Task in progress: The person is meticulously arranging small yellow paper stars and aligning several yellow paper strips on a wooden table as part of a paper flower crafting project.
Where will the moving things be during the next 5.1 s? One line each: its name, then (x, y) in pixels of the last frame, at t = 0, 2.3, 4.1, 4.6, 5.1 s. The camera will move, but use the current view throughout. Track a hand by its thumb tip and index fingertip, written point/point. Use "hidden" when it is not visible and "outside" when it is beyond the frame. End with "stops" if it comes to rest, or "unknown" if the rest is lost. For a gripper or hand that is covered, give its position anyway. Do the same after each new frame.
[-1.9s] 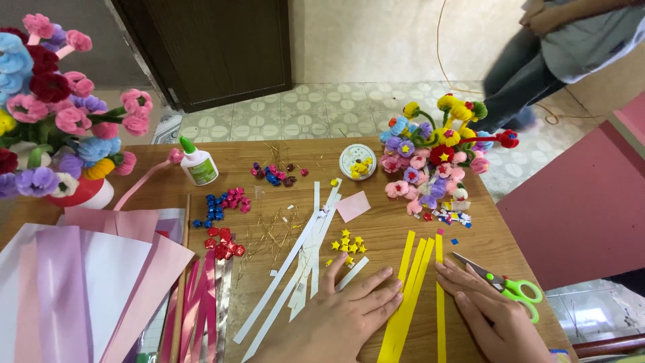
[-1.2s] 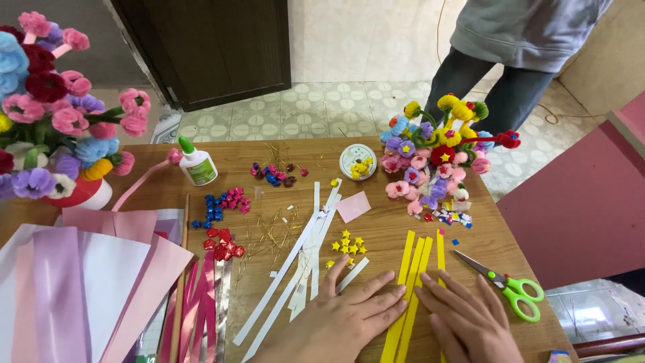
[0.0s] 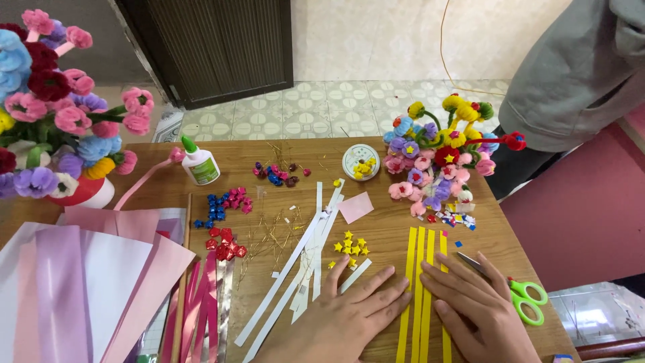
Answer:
yellow paper strip: (407, 292) (385, 311) stops
yellow paper strip: (417, 293) (395, 313) stops
yellow paper strip: (426, 296) (406, 314) stops
white paper strip: (351, 279) (295, 339) (309, 330) stops
left hand: (379, 348)/(405, 302) (300, 245)/(322, 229) (194, 217)/(221, 188) (284, 300)/(292, 289) outside
right hand: (437, 301)/(419, 279) (419, 321)/(419, 319) unknown

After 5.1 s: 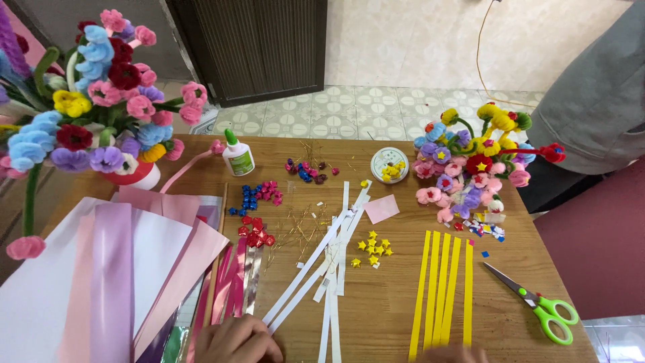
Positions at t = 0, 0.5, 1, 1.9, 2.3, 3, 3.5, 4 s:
long white paper strip: (305, 269) (305, 269) (305, 269) (305, 269) (315, 257) (300, 277) (299, 275) (305, 270)
long white paper strip: (308, 284) (308, 284) (308, 284) (298, 301) (301, 298) (305, 293) (307, 304) (298, 309)
white paper strip: (335, 321) (335, 321) (335, 321) (335, 321) (333, 326) (332, 328) (330, 326) (314, 337)
left hand: (293, 354)/outside (279, 344)/(272, 345) (293, 233)/(287, 227) (313, 258)/(311, 245) (316, 288)/(321, 292) (309, 335)/(314, 315) (313, 337)/(323, 326) (305, 358)/(306, 334)
right hand: (403, 344)/(398, 345) (312, 243)/(311, 249) (316, 229)/(316, 227) (344, 266)/(346, 271) (336, 293)/(333, 287) (332, 321)/(326, 280) (344, 312)/(330, 285) (346, 311)/(331, 284)

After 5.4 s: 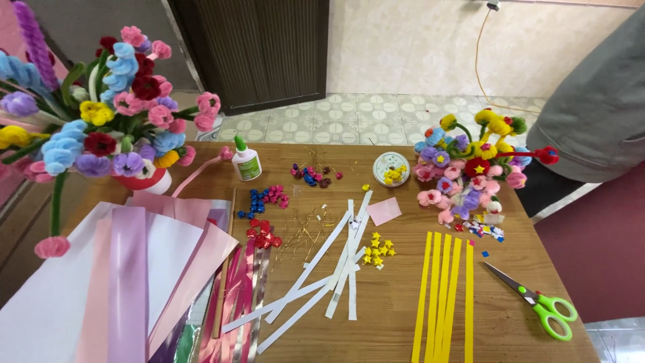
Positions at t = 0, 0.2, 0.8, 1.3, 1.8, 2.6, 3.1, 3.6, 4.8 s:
yellow paper strip: (422, 296) (422, 296) (422, 296) (423, 290) (421, 286) (421, 290) (427, 293) (439, 296) hidden
yellow paper strip: (433, 297) (433, 297) (433, 297) (433, 294) (431, 294) (431, 295) (436, 298) (448, 300) hidden
yellow paper strip: (442, 298) (442, 298) (442, 298) (443, 303) (441, 303) (441, 301) (444, 299) (456, 302) hidden
yellow paper strip: (450, 300) (450, 300) (451, 305) (451, 309) (448, 309) (449, 306) (452, 304) (464, 306) hidden
yellow paper strip: hidden hidden (394, 291) (387, 290) (386, 286) (402, 288) (414, 292) (429, 294) (429, 297)
yellow paper strip: hidden hidden (411, 291) (411, 286) (410, 283) (416, 287) (423, 291) (435, 293) hidden
white paper strip: (352, 260) (352, 260) (352, 260) (352, 260) (352, 260) (352, 260) (352, 260) (352, 260) (363, 251)
white paper strip: (349, 254) (349, 254) (349, 254) (349, 254) (349, 254) (349, 254) (349, 254) (349, 254) (362, 246)
white paper strip: (312, 300) (312, 300) (312, 300) (312, 300) (312, 300) (312, 300) (312, 300) (312, 300) (325, 290)
left hand: outside/(299, 362) (341, 354)/(329, 344) (404, 253)/(404, 241) (403, 248)/(410, 229) (407, 250)/(408, 220) (399, 292)/(408, 250) (416, 300)/(420, 252) (433, 303)/(434, 253) (328, 340)/(316, 295)

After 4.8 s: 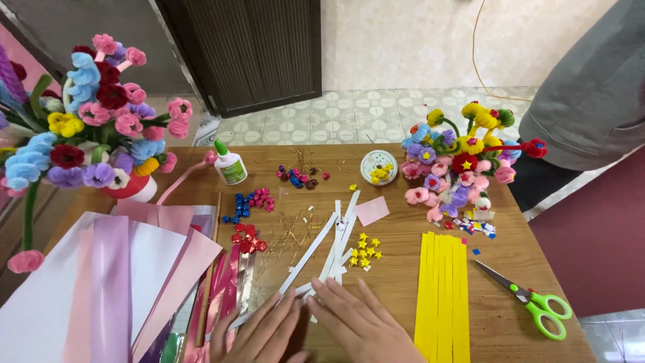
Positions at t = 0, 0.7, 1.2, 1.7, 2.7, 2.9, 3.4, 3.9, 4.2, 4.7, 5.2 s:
yellow paper strip: hidden hidden hidden hidden (375, 297) (383, 294) (386, 293) (389, 295) (389, 296) (376, 291) (369, 292)
yellow paper strip: hidden hidden hidden hidden (400, 296) (403, 294) (411, 290) (410, 276) (470, 234) (435, 280) (443, 318)
white paper strip: (338, 257) (326, 299) (311, 308) (291, 318) hidden hidden hidden hidden hidden hidden hidden
white paper strip: (337, 252) (336, 279) (324, 294) (310, 312) hidden hidden hidden hidden hidden hidden hidden
yellow paper star: hidden (348, 268) (330, 285) (313, 301) (330, 285) stops
left hand: (311, 348)/(297, 302) outside/(281, 304) (272, 352)/(277, 314) outside/(288, 309) (403, 342)/(384, 320) (399, 355)/(368, 333) (376, 340)/(389, 305) (388, 337)/(388, 302) (388, 339)/(389, 303) (370, 328)/(373, 301) (366, 332)/(368, 298)
right hand: (323, 346)/(310, 301) outside/(311, 346) unknown

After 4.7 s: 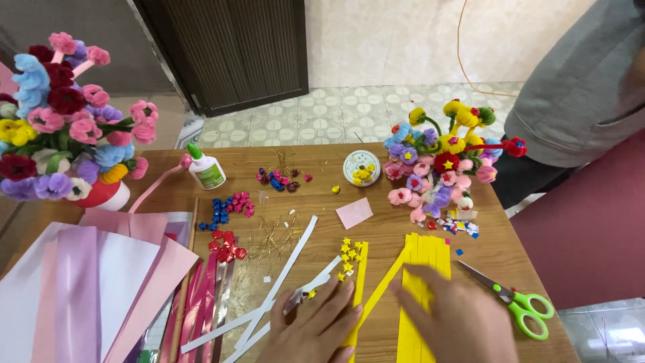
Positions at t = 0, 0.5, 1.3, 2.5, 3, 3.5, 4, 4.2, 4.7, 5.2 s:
yellow paper strip: (358, 300) (351, 301) (375, 303) (392, 303) stops
yellow paper strip: (375, 296) (371, 297) (390, 301) (398, 300) stops
yellow paper strip: (418, 287) (427, 325) (426, 308) (585, 359) (427, 312) (376, 301) (376, 298) (379, 297) (383, 297) (385, 299)
left hand: (351, 341)/(354, 312) (347, 345)/(349, 308) (371, 340)/(374, 297) (396, 346)/(386, 285) (334, 334)/(324, 284) outside/(370, 314) (375, 358)/(376, 289) (378, 354)/(380, 287) (382, 353)/(383, 286) (391, 308)/(390, 243)
right hand: (398, 286)/(414, 270) (355, 311)/(393, 274) (382, 315)/(399, 265) (568, 339)/(541, 344) (425, 319)/(408, 278) (383, 252)/(391, 244) (514, 259)/(517, 241) (502, 268)/(498, 257) (507, 273)/(495, 267) (487, 262)/(462, 239)

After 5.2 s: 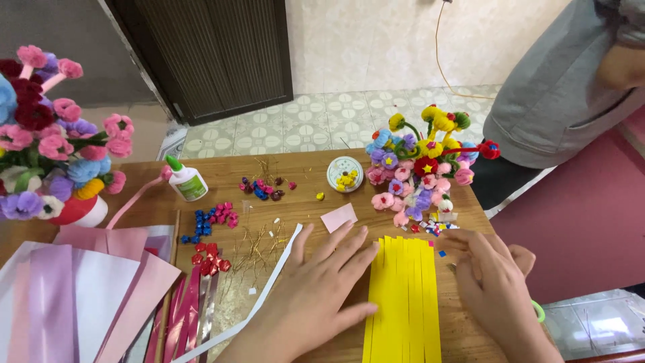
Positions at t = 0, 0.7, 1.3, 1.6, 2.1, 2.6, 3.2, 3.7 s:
left hand: (377, 311)/(374, 246) (380, 279)/(381, 242) (381, 285)/(380, 242) (376, 283)/(369, 222) (372, 276)/(363, 223) (373, 279)/(363, 226) (385, 290)/(366, 232) (395, 308)/(372, 239)
right hand: (468, 261)/(444, 239) (468, 253)/(439, 240) (464, 248)/(444, 234) (445, 251)/(424, 231) (419, 240)/(398, 231) (418, 245)/(395, 237) (422, 240)/(395, 234) (430, 242)/(407, 238)

